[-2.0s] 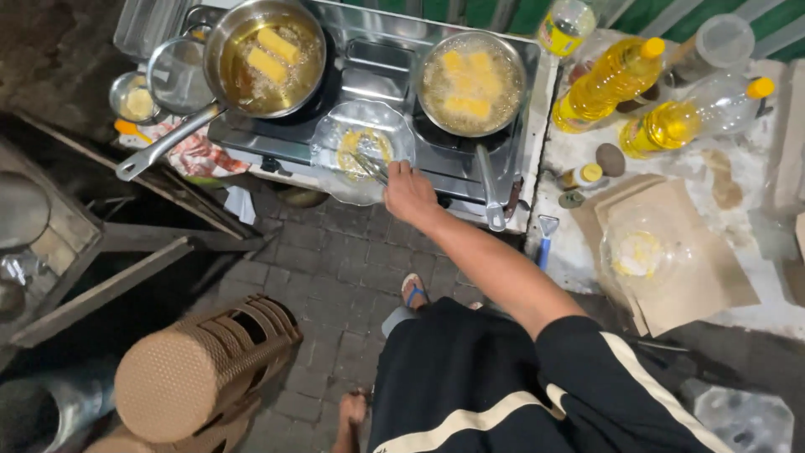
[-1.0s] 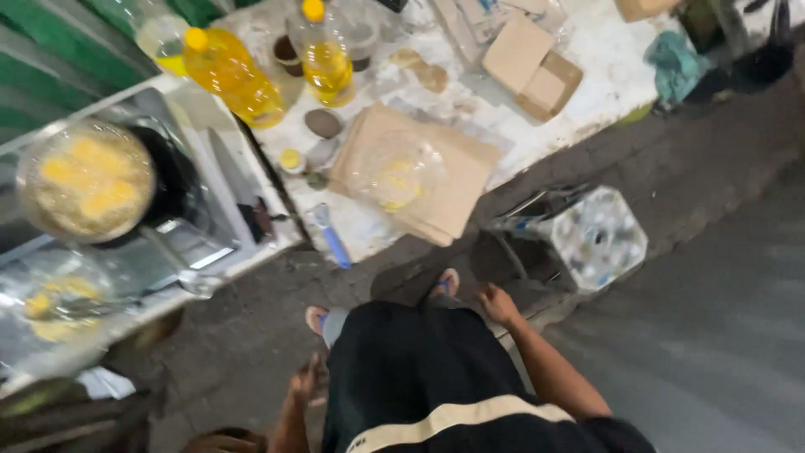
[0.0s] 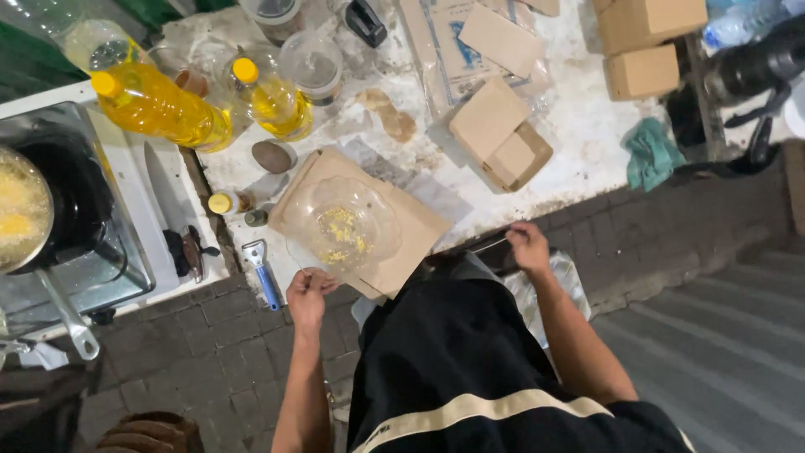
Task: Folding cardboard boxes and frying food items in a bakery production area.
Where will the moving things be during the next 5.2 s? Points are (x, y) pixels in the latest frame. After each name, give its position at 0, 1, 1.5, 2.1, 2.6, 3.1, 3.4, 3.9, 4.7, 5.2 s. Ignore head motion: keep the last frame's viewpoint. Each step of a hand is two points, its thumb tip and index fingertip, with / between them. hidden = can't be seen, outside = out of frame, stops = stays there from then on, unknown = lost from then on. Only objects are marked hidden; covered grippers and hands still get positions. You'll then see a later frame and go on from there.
clear glass bowl with crumbs: (346, 224) (400, 120) stops
brown cardboard food box: (501, 133) (533, 160) (570, 174) (545, 235) (533, 259) (550, 275) (566, 250) (669, 186) (702, 142) (649, 169)
left hand: (320, 271)/(324, 274) (449, 154)/(448, 155) (576, 156)/(567, 149) (584, 223)/(587, 223) (589, 261)/(596, 259) (570, 262)/(580, 262) (566, 251)/(564, 238) (635, 166)/(640, 153) (698, 147)/(707, 144) (660, 180)/(667, 183)
right hand: (508, 230)/(513, 224) (562, 131)/(558, 115) (587, 157)/(589, 153) (582, 214)/(581, 215) (578, 249)/(578, 248) (573, 261)/(583, 251) (601, 220)/(614, 215) (710, 134)/(708, 134) (656, 162)/(660, 156) (606, 187)/(607, 178)

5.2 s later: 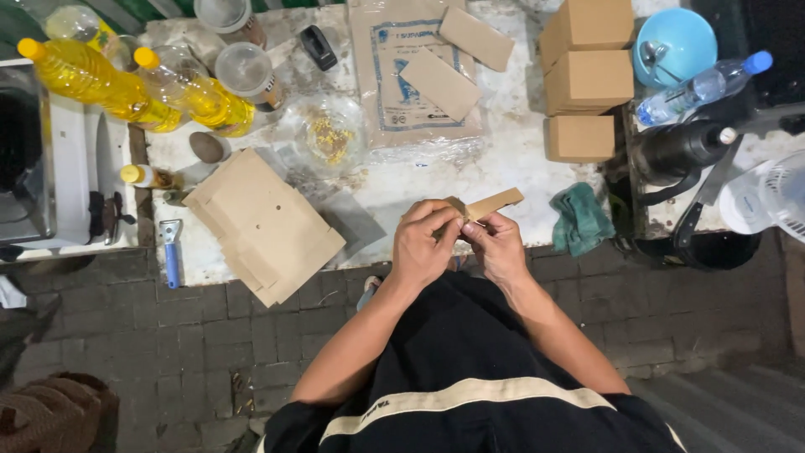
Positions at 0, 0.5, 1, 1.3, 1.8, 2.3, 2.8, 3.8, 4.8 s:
brown cardboard food box: (475, 209) (411, 235) (394, 253) (378, 184) (429, 163) (484, 123) (547, 153) (592, 130) (592, 130)
brown cardboard food box: (265, 225) (265, 225) (265, 225) (265, 225) (265, 225) (265, 225) (265, 225) (266, 222) (298, 224)
left hand: (457, 215)/(462, 219) (413, 264)/(407, 229) (375, 247)/(372, 234) (313, 213)/(305, 197) (403, 222)/(392, 205) (483, 183)/(484, 163) (535, 215)/(548, 202) (347, 229)/(320, 229) (329, 262)/(331, 256)
right hand: (464, 226)/(468, 218) (426, 251)/(423, 240) (409, 245)/(410, 237) (463, 217)/(463, 203) (439, 218)/(461, 186) (485, 177)/(486, 159) (550, 173)/(545, 179) (461, 210)/(460, 208) (336, 226)/(340, 218)

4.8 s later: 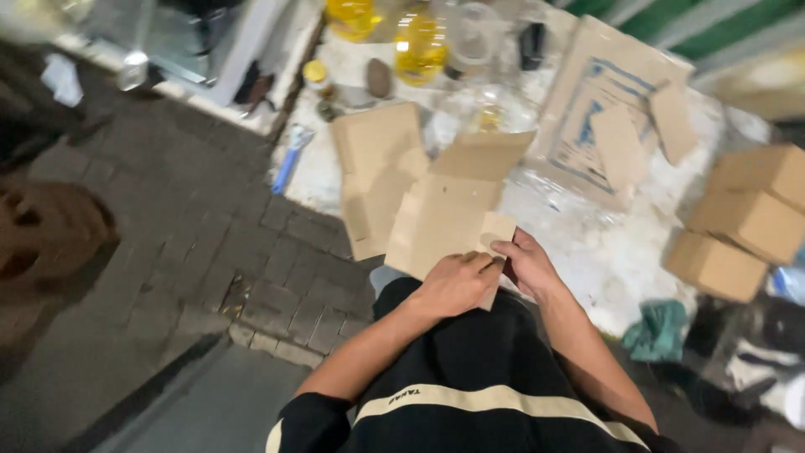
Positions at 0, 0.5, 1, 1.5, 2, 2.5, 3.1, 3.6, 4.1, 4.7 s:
brown cardboard food box: (455, 214) (639, 187) (581, 218) (629, 192) (595, 187) (523, 174) (476, 173) (461, 158) (483, 189) (388, 213)
left hand: (492, 277)/(494, 271) (582, 260)/(588, 253) (619, 265)/(620, 254) (652, 243)/(652, 239) (644, 255)/(641, 238) (580, 241)/(581, 226) (535, 223)/(537, 209) (519, 228)/(522, 226) (477, 227)/(472, 221) (419, 223)/(412, 218)
right hand: (492, 238)/(489, 228) (615, 253)/(614, 243) (683, 275)/(693, 258) (699, 257)/(711, 249) (676, 252)/(688, 253) (610, 243)/(613, 242) (557, 222)/(564, 218) (522, 234)/(529, 241) (533, 236)/(546, 244) (453, 261)/(445, 242)

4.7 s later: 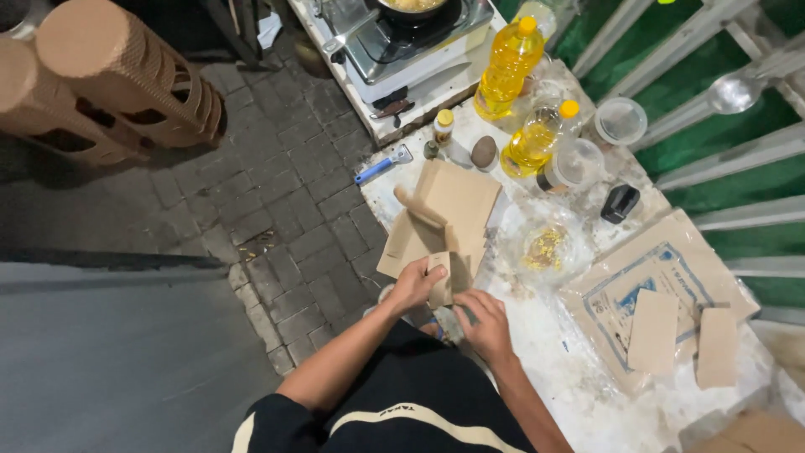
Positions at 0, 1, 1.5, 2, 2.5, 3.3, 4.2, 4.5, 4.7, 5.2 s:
brown cardboard food box: (425, 245) (439, 244) (443, 233) (431, 241) (431, 241) (431, 241) (434, 219) (435, 216) (445, 219) (441, 231)
black stove knob: hidden (346, 60) (359, 62) (346, 52) (346, 53) (338, 49) stops
left hand: (445, 265)/(441, 261) (344, 60)/(345, 70) (357, 65)/(360, 73) (345, 65)/(351, 64) (345, 59)/(351, 59) (341, 53)/(345, 62) (341, 164)/(339, 177) (387, 250)/(380, 261) (406, 255)/(404, 258) (403, 276)/(404, 274)
right hand: (452, 314)/(456, 293) (406, 305)/(414, 299) (420, 272)/(425, 271) (391, 272)/(406, 265) (399, 294)/(407, 289) (404, 287)/(419, 281) (399, 283)/(400, 277) (401, 278)/(404, 278) (418, 281)/(421, 284) (423, 296)/(423, 303)

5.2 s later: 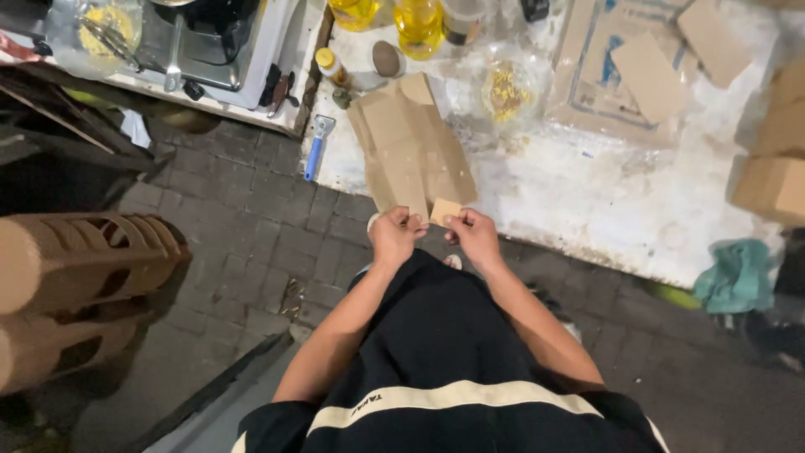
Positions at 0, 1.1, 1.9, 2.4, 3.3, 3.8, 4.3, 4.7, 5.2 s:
brown cardboard food box: (415, 157) (391, 179) (258, 227) (272, 183) (321, 216) (314, 227) (320, 230) (358, 212) (385, 202)
left hand: (417, 220)/(417, 218) (354, 240)/(355, 238) (220, 232)/(218, 225) (216, 205)/(206, 205) (350, 219)/(348, 215) (359, 231)/(356, 224) (359, 235)/(360, 231) (322, 239)/(297, 233) (332, 234)/(318, 224)
right hand: (447, 221)/(452, 227) (371, 242)/(372, 234) (241, 243)/(241, 238) (341, 229)/(346, 228) (379, 218)/(384, 225) (364, 218)/(370, 219) (361, 234)/(369, 228) (391, 221)/(395, 208) (413, 219)/(429, 212)

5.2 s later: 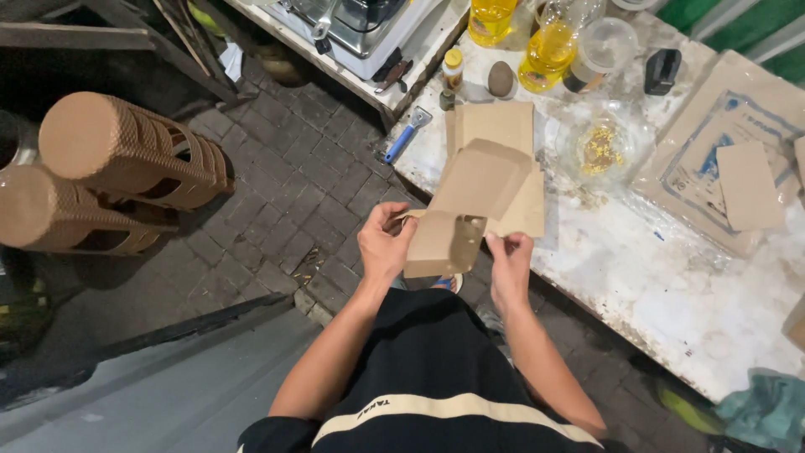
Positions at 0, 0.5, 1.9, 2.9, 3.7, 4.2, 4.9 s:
brown cardboard food box: (465, 211) (504, 240) (437, 329) (521, 260) (499, 267) (511, 236) (572, 237)
left hand: (414, 222)/(404, 208) (478, 267)/(480, 264) (408, 327)/(405, 321) (500, 235)/(491, 234) (523, 238)/(529, 240) (536, 239)/(538, 237) (601, 264)/(608, 262)
right hand: (485, 236)/(500, 236) (492, 246)/(501, 237) (417, 319)/(432, 307) (560, 259)/(574, 249) (524, 253)/(527, 251) (549, 242)/(545, 247) (610, 268)/(604, 272)

